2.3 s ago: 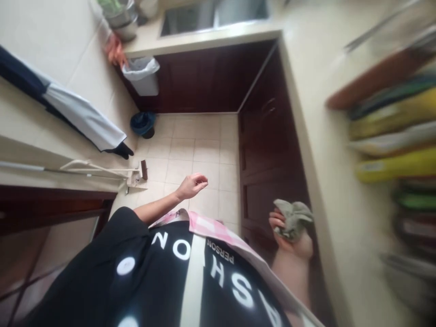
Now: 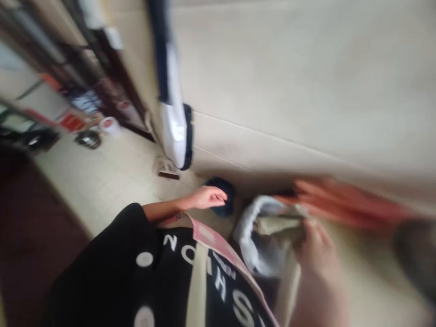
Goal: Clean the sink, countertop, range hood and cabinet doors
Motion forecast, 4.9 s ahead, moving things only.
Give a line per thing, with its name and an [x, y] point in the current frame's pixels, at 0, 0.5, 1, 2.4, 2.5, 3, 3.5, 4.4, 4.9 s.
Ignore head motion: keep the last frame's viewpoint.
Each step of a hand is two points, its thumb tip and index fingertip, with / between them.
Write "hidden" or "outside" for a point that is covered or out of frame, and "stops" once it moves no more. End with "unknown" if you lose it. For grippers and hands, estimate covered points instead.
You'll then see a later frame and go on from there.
grey cleaning cloth: [281, 232] [155, 193] [93, 211] [8, 235] [8, 247] [25, 235] [40, 246] [31, 240] [18, 226]
left hand: [223, 204]/[221, 200] [146, 185]/[154, 189] [87, 214]/[92, 221] [23, 278]/[26, 285] [28, 276]/[29, 283] [30, 294]/[43, 290] [38, 291]/[46, 289] [32, 246]/[38, 252] [60, 252]/[64, 254]
right hand: [272, 201]/[254, 195] [153, 193]/[152, 184] [86, 210]/[99, 203] [6, 234]/[9, 235] [26, 245]/[26, 247] [41, 240]/[38, 242] [54, 242]/[50, 250] [36, 239]/[37, 242] [32, 222]/[26, 226]

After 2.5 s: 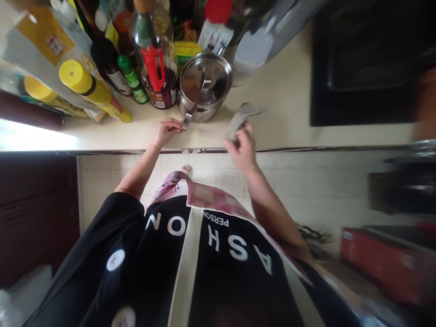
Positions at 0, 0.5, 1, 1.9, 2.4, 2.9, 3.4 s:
grey cleaning cloth: [241, 120] [252, 122] [220, 133] [241, 120] [279, 115] [247, 125] [264, 91]
left hand: [186, 131]/[180, 129] [157, 144]/[158, 147] [153, 152]/[154, 153] [213, 148]/[204, 145] [186, 163]/[185, 160] [127, 169]/[135, 162] [142, 158]/[145, 153]
right hand: [223, 140]/[224, 134] [227, 137]/[229, 129] [209, 150]/[206, 140] [236, 128]/[233, 123] [268, 133]/[269, 121] [236, 136]/[239, 131] [248, 109]/[256, 87]

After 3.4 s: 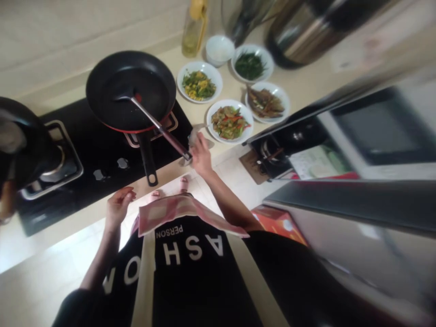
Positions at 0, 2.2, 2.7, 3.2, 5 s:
grey cleaning cloth: [195, 139] hidden [167, 89] [171, 88] [167, 145]
left hand: [134, 192]/[132, 191] [140, 212]/[135, 213] [139, 212]/[135, 216] [139, 211]/[136, 213] [125, 229]/[126, 224]

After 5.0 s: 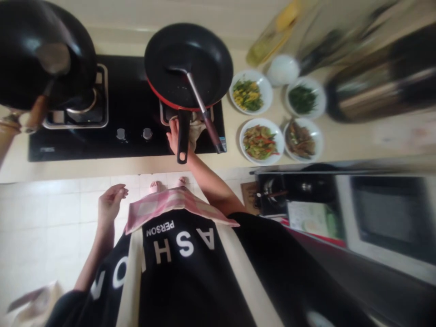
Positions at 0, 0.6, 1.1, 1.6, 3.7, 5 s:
grey cleaning cloth: [193, 132] [165, 110] [177, 138] [182, 145] [306, 193] [288, 110]
left hand: [124, 190]/[124, 187] [113, 195]/[113, 192] [119, 185]/[120, 182] [118, 186]/[118, 185] [248, 150]/[237, 144] [232, 164]/[217, 160]
right hand: [167, 130]/[167, 121] [154, 120]/[161, 107] [168, 155]/[164, 147] [170, 157]/[168, 150] [309, 186]/[294, 185] [254, 116]/[254, 108]

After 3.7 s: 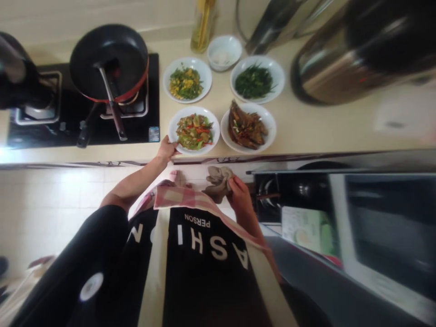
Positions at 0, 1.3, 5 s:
grey cleaning cloth: [219, 183] [217, 97] outside
white plate of stir-fry with red peppers: [194, 131] [164, 137] [340, 183]
left hand: [182, 141]/[175, 137] [152, 153]/[147, 151] [348, 231]/[354, 224]
right hand: [229, 176]/[221, 176] [197, 109]/[201, 101] [358, 251]/[371, 275]

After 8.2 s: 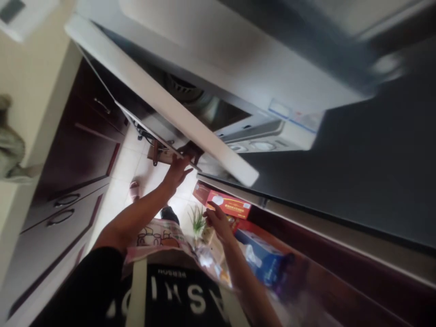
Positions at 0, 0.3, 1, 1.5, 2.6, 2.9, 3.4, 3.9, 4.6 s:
grey cleaning cloth: [10, 147] [10, 147] [10, 147] [10, 147] outside outside [18, 87] outside [52, 86]
white microwave door with dark window: [162, 123] [164, 102] [175, 107] [181, 109] stops
left hand: [190, 155]/[182, 153] [193, 135]/[190, 137] unknown
right hand: [208, 209]/[208, 204] [215, 214]/[213, 209] [217, 216]/[215, 211] [203, 210]/[202, 195] outside outside [17, 82]/[14, 75] outside [64, 106]/[63, 95]

